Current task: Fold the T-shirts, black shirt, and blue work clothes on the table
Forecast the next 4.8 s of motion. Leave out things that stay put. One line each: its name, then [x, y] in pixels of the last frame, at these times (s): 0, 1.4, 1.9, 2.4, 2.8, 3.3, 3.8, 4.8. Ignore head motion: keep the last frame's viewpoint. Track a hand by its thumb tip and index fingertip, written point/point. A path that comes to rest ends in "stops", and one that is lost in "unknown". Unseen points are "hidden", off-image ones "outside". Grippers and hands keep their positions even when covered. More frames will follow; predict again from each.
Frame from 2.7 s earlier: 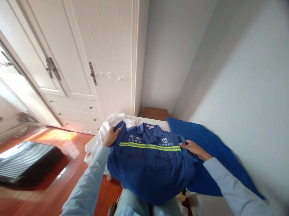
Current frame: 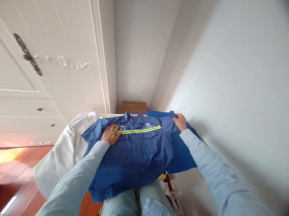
left hand: [120, 133]/[119, 127] [95, 123]/[92, 123] [93, 128]/[92, 125] unknown
right hand: [167, 121]/[168, 118] [152, 133]/[152, 127] [152, 133]/[152, 127] [152, 133]/[152, 127] [152, 132]/[152, 127] [152, 132]/[151, 127] [144, 122]/[144, 118] [136, 131]/[134, 125]

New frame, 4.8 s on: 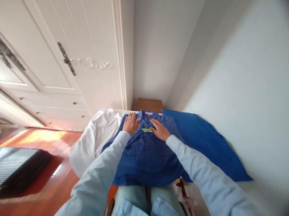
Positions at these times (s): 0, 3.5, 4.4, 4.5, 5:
blue work shirt with reflective stripe: [147, 151] [155, 134] [151, 137] [150, 137] [149, 134]
left hand: [139, 122]/[136, 115] [110, 125]/[111, 120] [126, 116]/[121, 116] [124, 115]/[122, 115] [126, 111]/[125, 109]
right hand: [150, 129]/[149, 123] [206, 118]/[202, 121] [172, 122]/[175, 120] [173, 120]/[175, 119] [173, 116]/[173, 113]

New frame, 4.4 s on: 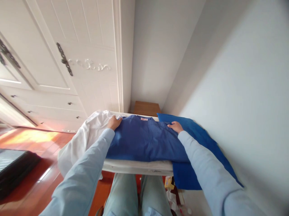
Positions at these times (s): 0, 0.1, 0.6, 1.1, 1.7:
left hand: [121, 118]/[117, 117] [119, 117]/[117, 117] [122, 113]/[121, 111] [135, 127]/[135, 121] [138, 140]/[140, 131]
right hand: [167, 125]/[170, 123] [168, 123]/[170, 123] [168, 120]/[169, 117] [151, 126]/[152, 120] [166, 145]/[163, 137]

